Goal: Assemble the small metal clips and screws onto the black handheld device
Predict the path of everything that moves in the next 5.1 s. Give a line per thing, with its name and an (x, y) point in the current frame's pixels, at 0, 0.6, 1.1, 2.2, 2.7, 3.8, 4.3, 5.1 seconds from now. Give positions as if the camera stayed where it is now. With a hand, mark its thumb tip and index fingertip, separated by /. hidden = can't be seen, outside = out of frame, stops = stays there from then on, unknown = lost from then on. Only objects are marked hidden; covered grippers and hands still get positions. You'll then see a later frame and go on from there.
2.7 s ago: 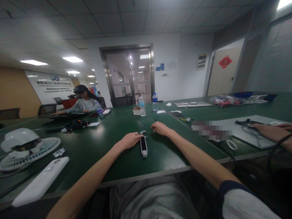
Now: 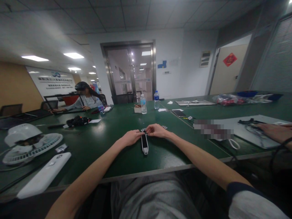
small metal washer: hidden hidden hidden hidden hidden (155, 127) (154, 128) (149, 134)
right hand: (149, 136)/(146, 133) (146, 137)/(143, 132) (147, 137)/(144, 132) (160, 124)/(158, 126) (157, 128)/(156, 129) (157, 127)/(155, 128) (157, 129)/(154, 129) (152, 135)/(149, 134)

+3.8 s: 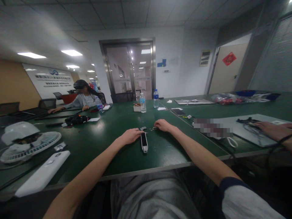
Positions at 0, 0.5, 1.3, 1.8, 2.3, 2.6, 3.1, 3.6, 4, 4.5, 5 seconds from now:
small metal washer: (154, 126) (153, 127) (148, 132) stops
right hand: (156, 125)/(155, 127) (156, 128)/(153, 127) (151, 134)/(148, 133) (149, 134)/(148, 134) stops

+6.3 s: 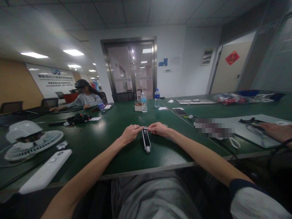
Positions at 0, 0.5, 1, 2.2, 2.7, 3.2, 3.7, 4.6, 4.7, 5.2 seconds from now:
small metal washer: hidden hidden hidden hidden hidden hidden hidden (145, 120) (147, 123) (149, 131)
right hand: (147, 130)/(148, 130) (147, 132)/(147, 130) (148, 134)/(147, 133) (159, 125)/(157, 124) (157, 126)/(154, 127) (160, 125)/(158, 126) (153, 122)/(151, 121) (146, 119)/(147, 118) (148, 122)/(149, 121) (150, 131)/(150, 132)

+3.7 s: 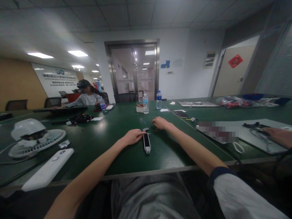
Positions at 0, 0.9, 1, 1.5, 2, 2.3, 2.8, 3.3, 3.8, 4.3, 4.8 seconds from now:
small metal washer: hidden (146, 121) (149, 124) (151, 132) (151, 133) (150, 133) (149, 133) hidden hidden hidden hidden
small metal washer: hidden hidden hidden hidden hidden hidden hidden hidden hidden (158, 131) (151, 133)
right hand: (154, 124)/(152, 123) (148, 120)/(149, 119) (150, 123)/(150, 122) (152, 132)/(152, 133) (152, 134)/(151, 134) (152, 135)/(151, 133) (151, 135)/(150, 133) (161, 125)/(159, 125) (159, 130)/(158, 130) (160, 131)/(159, 131) (153, 133)/(152, 132)

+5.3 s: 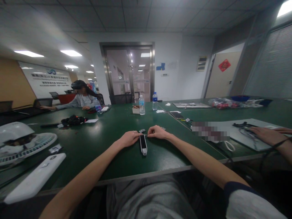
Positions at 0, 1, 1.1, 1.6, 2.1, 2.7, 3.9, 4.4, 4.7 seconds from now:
left hand: (139, 137)/(143, 135) (139, 137)/(143, 135) (139, 137)/(143, 135) (139, 137)/(143, 134) (139, 137)/(143, 135) (139, 138)/(143, 135) (138, 138)/(143, 134) (141, 133)/(142, 129) (142, 132)/(142, 131)
right hand: (148, 136)/(148, 136) (147, 137)/(147, 135) (147, 137)/(147, 135) (154, 127)/(153, 126) (155, 130)/(154, 130) (153, 128)/(153, 130) (153, 129)/(153, 130) (147, 129)/(146, 130) (141, 131)/(141, 133)

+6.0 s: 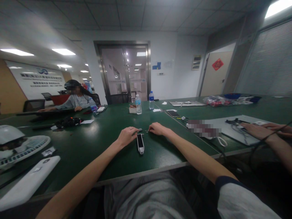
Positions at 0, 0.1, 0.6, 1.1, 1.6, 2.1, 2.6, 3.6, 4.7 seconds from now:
small metal nut: hidden (148, 131) (143, 130) (138, 129) (139, 129) (138, 128) (140, 117) (140, 121) (139, 118)
left hand: (137, 133)/(138, 132) (137, 133)/(138, 132) (138, 134)/(139, 132) (137, 132)/(139, 130) (137, 131)/(138, 129) (138, 130)/(138, 129) (140, 117)/(139, 116) (139, 123)/(139, 123) (138, 118)/(138, 119)
right hand: (150, 131)/(149, 132) (150, 131)/(150, 132) (144, 131)/(144, 131) (138, 131)/(138, 130) (139, 131)/(139, 128) (139, 130)/(138, 128) (139, 116)/(139, 116) (140, 122)/(140, 121) (140, 119)/(139, 118)

